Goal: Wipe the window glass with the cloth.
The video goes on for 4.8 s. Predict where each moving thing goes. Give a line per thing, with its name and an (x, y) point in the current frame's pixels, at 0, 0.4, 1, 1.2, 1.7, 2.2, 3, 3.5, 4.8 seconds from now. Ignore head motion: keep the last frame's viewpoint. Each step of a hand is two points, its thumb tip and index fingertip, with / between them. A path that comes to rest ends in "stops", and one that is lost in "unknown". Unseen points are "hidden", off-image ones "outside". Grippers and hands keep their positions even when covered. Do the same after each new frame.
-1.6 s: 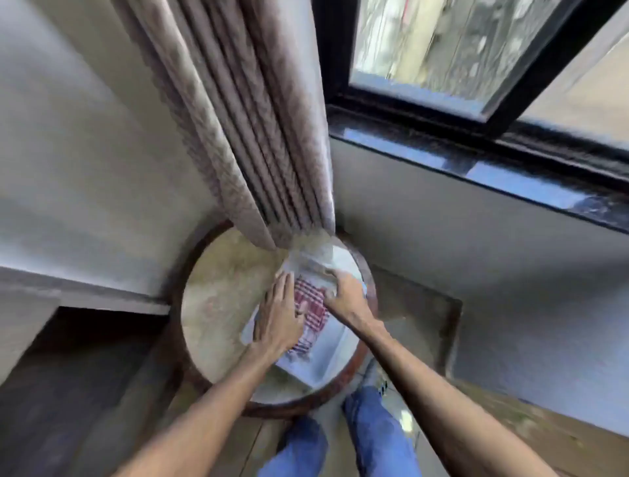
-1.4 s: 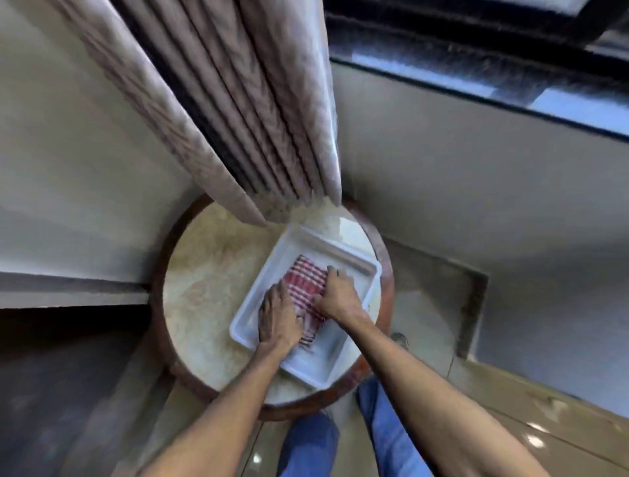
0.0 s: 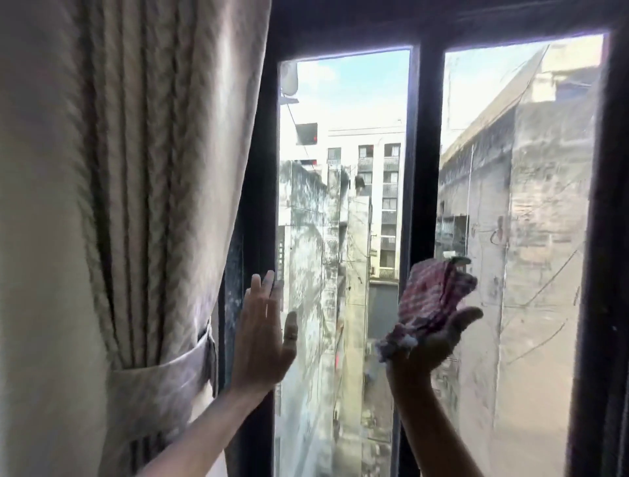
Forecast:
red and white checkered cloth: hidden (356, 234) (360, 216) (344, 283) (305, 235) (307, 216) (339, 299) (352, 329) (478, 275)

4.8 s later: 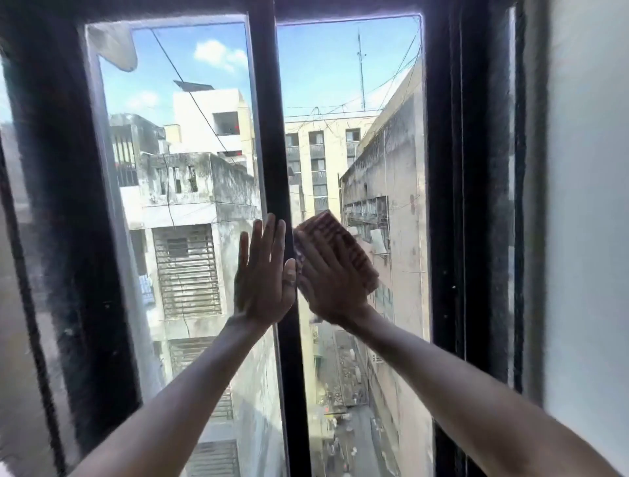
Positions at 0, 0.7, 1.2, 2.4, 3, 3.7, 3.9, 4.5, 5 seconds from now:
red and white checkered cloth: (334, 258) (336, 243) (338, 226) (355, 193) (407, 239) (403, 236) (410, 302) (400, 281) (335, 213)
left hand: (285, 259)/(275, 221) (286, 252)/(274, 217) (287, 254)/(273, 220) (294, 251)/(276, 218) (294, 257)/(284, 221) (293, 262)/(281, 228) stops
right hand: (300, 270)/(294, 241) (306, 254)/(300, 227) (313, 227)/(312, 200) (325, 189)/(330, 160) (383, 231)/(395, 202) (379, 234)/(389, 203) (384, 310)/(383, 278) (365, 294)/(375, 256) (322, 226)/(300, 200)

